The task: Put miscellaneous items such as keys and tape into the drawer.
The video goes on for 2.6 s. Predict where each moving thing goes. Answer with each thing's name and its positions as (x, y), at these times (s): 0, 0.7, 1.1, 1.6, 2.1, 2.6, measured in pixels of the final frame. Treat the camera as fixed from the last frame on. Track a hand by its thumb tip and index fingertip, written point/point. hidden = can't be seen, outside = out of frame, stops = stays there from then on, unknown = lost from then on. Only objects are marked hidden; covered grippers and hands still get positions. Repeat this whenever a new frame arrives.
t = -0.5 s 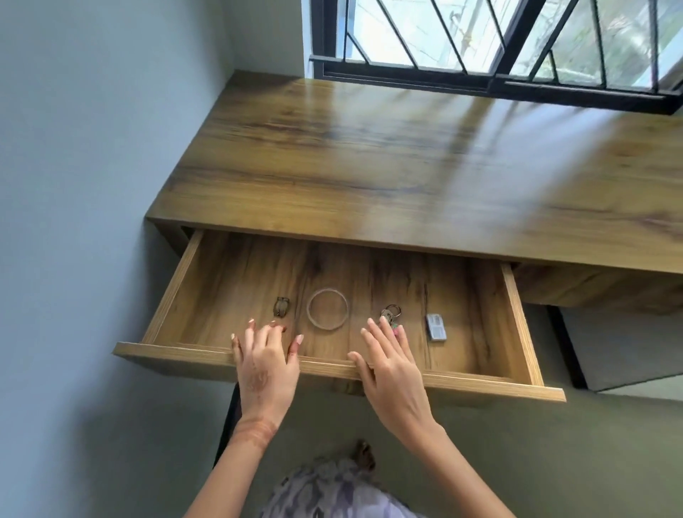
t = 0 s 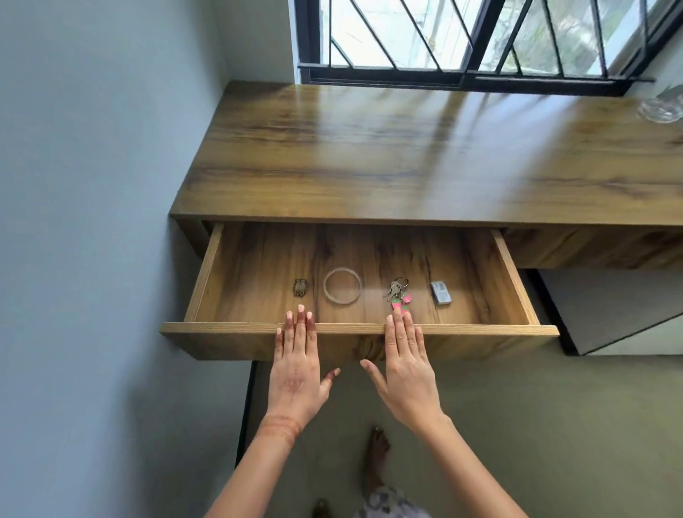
wooden desk drawer: (354, 340) (352, 286) (352, 249) (355, 244) stops
left hand: (340, 372)/(306, 313) (333, 335)/(310, 265) (332, 293)/(311, 227) (335, 256)/(320, 187) (324, 251)/(316, 198) (332, 248)/(313, 195)
right hand: (365, 355)/(394, 317) (364, 329)/(385, 271) (361, 286)/(382, 230) (384, 258)/(398, 193) (385, 248)/(397, 204) (383, 251)/(397, 205)

